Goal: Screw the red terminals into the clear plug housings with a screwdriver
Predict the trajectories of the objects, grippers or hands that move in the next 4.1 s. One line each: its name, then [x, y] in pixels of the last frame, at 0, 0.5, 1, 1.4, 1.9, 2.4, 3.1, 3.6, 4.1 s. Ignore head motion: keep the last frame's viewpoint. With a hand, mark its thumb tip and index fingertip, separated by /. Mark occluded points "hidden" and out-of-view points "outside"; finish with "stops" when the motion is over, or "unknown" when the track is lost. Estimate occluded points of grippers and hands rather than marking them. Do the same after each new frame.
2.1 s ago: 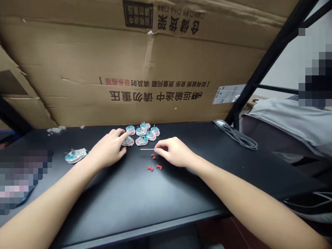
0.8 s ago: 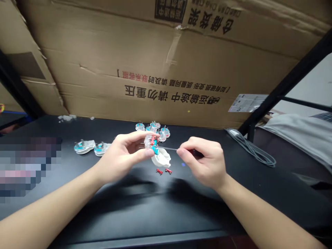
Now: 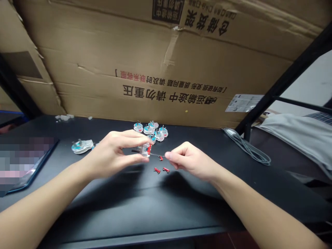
screwdriver with red and purple handle: [166, 156] [177, 146] [179, 144] [178, 143] [177, 146] [179, 141] [177, 139] stops
clear and teal plug with white cover: [146, 149] [154, 156] [149, 147] [150, 147] [150, 147] [150, 148] [148, 144] [150, 144] [151, 147]
small red terminal: [149, 149] [154, 143] [148, 139] [149, 138] [150, 139] [149, 138] [146, 134] [147, 136] [148, 138]
left hand: [150, 159]/[154, 150] [155, 148]/[158, 151] [152, 147]/[157, 142] [151, 147]/[156, 138] [153, 150]/[157, 138] [152, 149]/[156, 139] [150, 144]/[153, 132] [150, 147]/[154, 133] [149, 146]/[155, 137]
right hand: [163, 154]/[181, 170] [176, 145]/[177, 147] [181, 138]/[182, 127] [185, 138]/[186, 123] [179, 140]/[180, 128] [188, 131]/[187, 125] [185, 136]/[186, 128] [181, 137]/[176, 138] [181, 138]/[176, 139]

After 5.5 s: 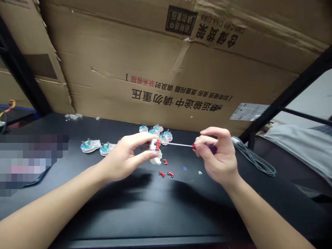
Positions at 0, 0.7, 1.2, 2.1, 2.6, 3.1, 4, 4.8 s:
screwdriver with red and purple handle: [189, 146] [189, 145] [189, 143] [169, 158] [174, 151] [174, 152] [180, 149] [187, 152]
clear and teal plug with white cover: [155, 149] [155, 150] [156, 149] [131, 153] hidden hidden hidden hidden
clear and teal plug with white cover: hidden hidden hidden [156, 143] [156, 142] [150, 143] [157, 139] [167, 152]
small red terminal: [158, 145] [157, 145] [157, 143] [158, 178] stops
left hand: [159, 152]/[160, 149] [158, 151]/[160, 146] [158, 150]/[162, 142] [133, 157]/[135, 152] [146, 141]/[158, 139] [146, 143]/[154, 142] [159, 147]/[161, 138] [169, 149]/[175, 142]
right hand: [195, 144]/[200, 136] [199, 144]/[205, 138] [197, 144]/[202, 133] [169, 163]/[168, 162] [175, 153]/[172, 157] [175, 153]/[173, 159] [180, 148]/[183, 159] [187, 151]/[188, 162]

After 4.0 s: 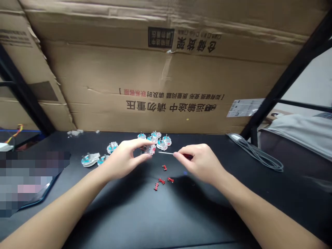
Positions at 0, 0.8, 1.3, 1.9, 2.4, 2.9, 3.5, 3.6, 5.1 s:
screwdriver with red and purple handle: [175, 154] [179, 157] [175, 161] [180, 153] [186, 151] [184, 151] [184, 151] [183, 150] [181, 149]
clear and teal plug with white cover: [149, 148] [157, 160] [150, 155] [157, 162] [157, 158] [155, 156] [154, 156] [153, 155] [151, 152]
small red terminal: [154, 149] [156, 151] [154, 156] [156, 149] [155, 149] [155, 148] [153, 147] [153, 147] [152, 145]
left hand: [153, 155]/[155, 146] [160, 157]/[166, 148] [153, 164]/[157, 156] [160, 152]/[163, 158] [157, 155]/[160, 156] [157, 155]/[159, 153] [157, 154]/[159, 149] [156, 153]/[159, 149] [155, 152]/[157, 142]
right hand: [175, 153]/[180, 164] [179, 156]/[182, 167] [172, 160]/[178, 174] [183, 149]/[184, 147] [188, 150]/[193, 138] [189, 148]/[193, 135] [190, 149]/[194, 136] [190, 149]/[194, 136] [186, 151]/[180, 150]

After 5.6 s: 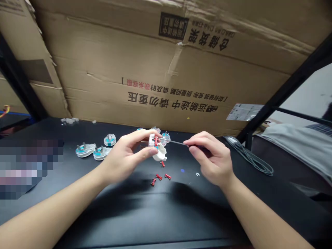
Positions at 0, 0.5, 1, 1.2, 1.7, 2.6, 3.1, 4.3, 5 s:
screwdriver with red and purple handle: [185, 144] [181, 150] [187, 146] [188, 147] [186, 146] [182, 149] [172, 154] [172, 150] [180, 153]
clear and teal plug with white cover: [157, 147] [155, 148] [157, 149] [159, 152] [158, 151] [166, 156] [154, 150] [129, 145] [129, 145]
clear and teal plug with white cover: [142, 131] [142, 131] [142, 131] [142, 131] [142, 131] [142, 131] [142, 131] [138, 129] [155, 150]
small red terminal: [156, 141] [158, 148] [157, 143] [158, 147] [157, 145] [168, 155] [166, 162] [161, 161] hidden
left hand: [160, 149]/[162, 137] [158, 156]/[162, 150] [159, 151]/[161, 144] [159, 154]/[161, 145] [159, 152]/[161, 143] [166, 164]/[170, 146] [159, 154]/[158, 140] [143, 134]/[143, 130] [158, 152]/[160, 138]
right hand: [189, 147]/[182, 146] [183, 149]/[184, 161] [193, 141]/[187, 140] [196, 141]/[194, 136] [190, 146]/[194, 134] [170, 155]/[169, 160] [168, 160]/[169, 163] [172, 150]/[169, 157] [182, 151]/[182, 163]

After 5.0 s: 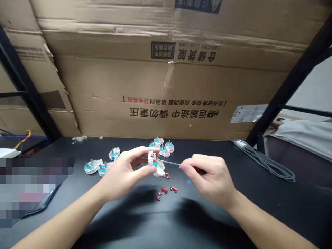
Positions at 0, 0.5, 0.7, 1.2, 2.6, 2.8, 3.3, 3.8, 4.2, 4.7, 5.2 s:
screwdriver with red and purple handle: [181, 165] [182, 167] [180, 169] [182, 167] [181, 168] [185, 164] [188, 165] [188, 162] [187, 160] [187, 159] [185, 158]
clear and teal plug with white cover: [156, 163] [158, 171] [158, 173] [158, 175] [161, 185] [156, 166] [158, 170] [156, 168] [156, 167] [156, 165] [158, 169]
small red terminal: [155, 157] [156, 160] [159, 163] [157, 162] [159, 165] [155, 160] [155, 163] [154, 159] [153, 159] [154, 160] [154, 163]
left hand: [158, 166]/[161, 151] [158, 166]/[165, 154] [161, 170]/[166, 161] [159, 166]/[165, 159] [162, 167]/[163, 180] [159, 168]/[160, 162] [159, 171]/[159, 164] [158, 169]/[159, 165] [158, 167]/[159, 160] [159, 170]/[159, 160] [160, 172]/[162, 163]
right hand: [183, 163]/[184, 175] [182, 165]/[183, 178] [179, 167]/[181, 178] [182, 165]/[185, 179] [182, 168]/[187, 175] [187, 158]/[186, 154] [192, 160]/[191, 146] [191, 163]/[200, 143] [194, 159]/[196, 146] [191, 161]/[187, 160] [188, 161]/[183, 161]

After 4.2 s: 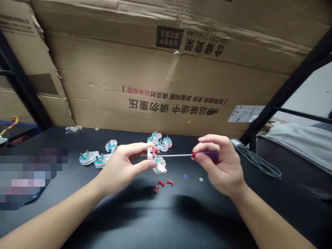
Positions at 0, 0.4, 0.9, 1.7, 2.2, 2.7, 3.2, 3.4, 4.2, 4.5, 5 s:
screwdriver with red and purple handle: [188, 155] [188, 154] [185, 153] [183, 159] [188, 154] [188, 154] [188, 154] [188, 153] [185, 157] [180, 162] [176, 169]
clear and teal plug with white cover: [156, 160] [156, 159] [159, 163] [152, 161] [157, 160] [157, 160] [157, 161] [157, 160] [156, 162] [163, 170] [164, 172]
small red terminal: [154, 153] [155, 154] [155, 157] [156, 161] [157, 157] [156, 155] [156, 154] [156, 154] [161, 162] [167, 171] [168, 173]
left hand: [159, 161]/[159, 154] [160, 164]/[159, 154] [161, 166]/[163, 157] [155, 168]/[160, 159] [160, 163]/[161, 154] [159, 163]/[160, 152] [160, 162]/[161, 152] [160, 162]/[160, 152] [159, 169]/[166, 153] [163, 177]/[171, 164] [163, 179]/[170, 169]
right hand: [195, 154]/[198, 142] [192, 156]/[189, 155] [188, 156]/[184, 155] [184, 154]/[185, 165] [195, 149]/[191, 145] [196, 153]/[199, 139] [195, 153]/[197, 141] [193, 155]/[198, 142] [174, 160]/[171, 165] [166, 168]/[169, 175] [165, 175]/[169, 182]

